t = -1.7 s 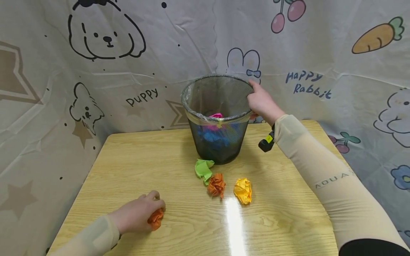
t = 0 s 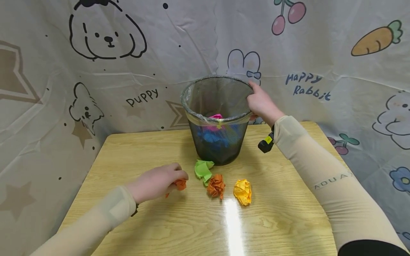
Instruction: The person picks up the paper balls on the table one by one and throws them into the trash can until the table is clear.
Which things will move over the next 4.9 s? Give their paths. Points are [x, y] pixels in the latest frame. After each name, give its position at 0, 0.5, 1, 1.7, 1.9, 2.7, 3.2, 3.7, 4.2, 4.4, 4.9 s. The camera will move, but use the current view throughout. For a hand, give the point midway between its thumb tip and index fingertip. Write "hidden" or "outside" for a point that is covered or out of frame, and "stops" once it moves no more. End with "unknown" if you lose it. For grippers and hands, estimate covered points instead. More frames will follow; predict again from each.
orange crumpled paper ball: [179, 185] [172, 156] [168, 125] [183, 98] [190, 96] [213, 97] [214, 100] [216, 126] stops
left hand: [180, 183] [174, 154] [170, 126] [186, 100] [192, 97] [213, 98] [214, 97] [196, 88] [191, 91] [187, 94] [184, 95]

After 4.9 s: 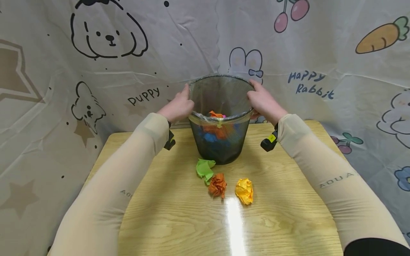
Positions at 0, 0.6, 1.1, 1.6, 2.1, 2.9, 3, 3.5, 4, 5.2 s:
yellow crumpled paper ball: [244, 191] [244, 191] [244, 191] [244, 191] [242, 193] [241, 196] [242, 197] [241, 193] [239, 188] [244, 110]
right hand: [245, 87] [246, 87] [263, 99] [237, 164] [230, 189] [234, 197] [233, 197] [232, 197] [231, 186] [233, 115]

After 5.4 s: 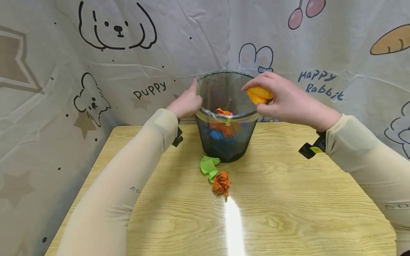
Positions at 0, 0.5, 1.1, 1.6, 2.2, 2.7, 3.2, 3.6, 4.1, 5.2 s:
yellow crumpled paper ball: [259, 95] [252, 82] [241, 87] [242, 90] [245, 127] stops
right hand: [246, 100] [241, 87] [231, 91] [230, 92] [234, 85] [229, 99] [216, 134] [215, 156] [216, 174] [211, 186]

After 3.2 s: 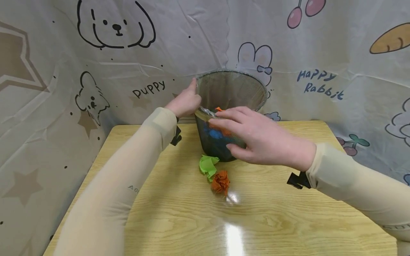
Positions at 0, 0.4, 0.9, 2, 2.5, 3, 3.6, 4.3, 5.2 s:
orange crumpled paper ball: [220, 182] [220, 182] [220, 182] [221, 186] [223, 191] [226, 190] [228, 182] [232, 165] [249, 112]
right hand: [215, 132] [214, 155] [215, 174] [210, 186] [215, 191] [216, 188] [219, 179] [220, 164] [237, 113]

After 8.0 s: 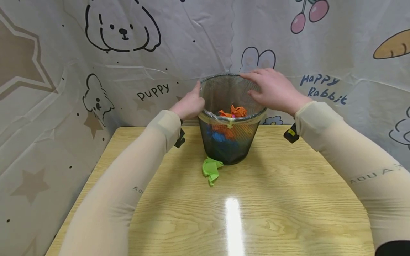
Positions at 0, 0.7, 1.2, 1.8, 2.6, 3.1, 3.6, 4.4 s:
green crumpled paper ball: [211, 170] [211, 170] [211, 170] [211, 170] [208, 171] [209, 178] [209, 183] [213, 184]
right hand: [238, 86] [222, 109] [213, 151] [210, 172] [200, 174] [200, 176] [201, 181] [208, 185]

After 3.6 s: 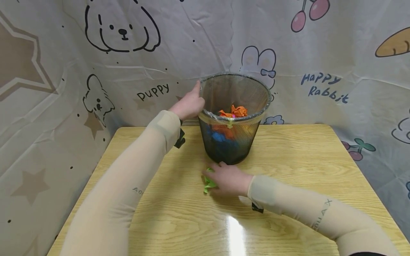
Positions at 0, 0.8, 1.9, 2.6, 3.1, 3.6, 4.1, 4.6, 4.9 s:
green crumpled paper ball: [209, 183] [213, 184] [219, 173] [222, 153] [230, 126] [247, 95] [257, 83] [251, 82] [247, 82]
right hand: [202, 181] [209, 185] [216, 175] [219, 156] [229, 132] [239, 102] [247, 86] [242, 85] [238, 84]

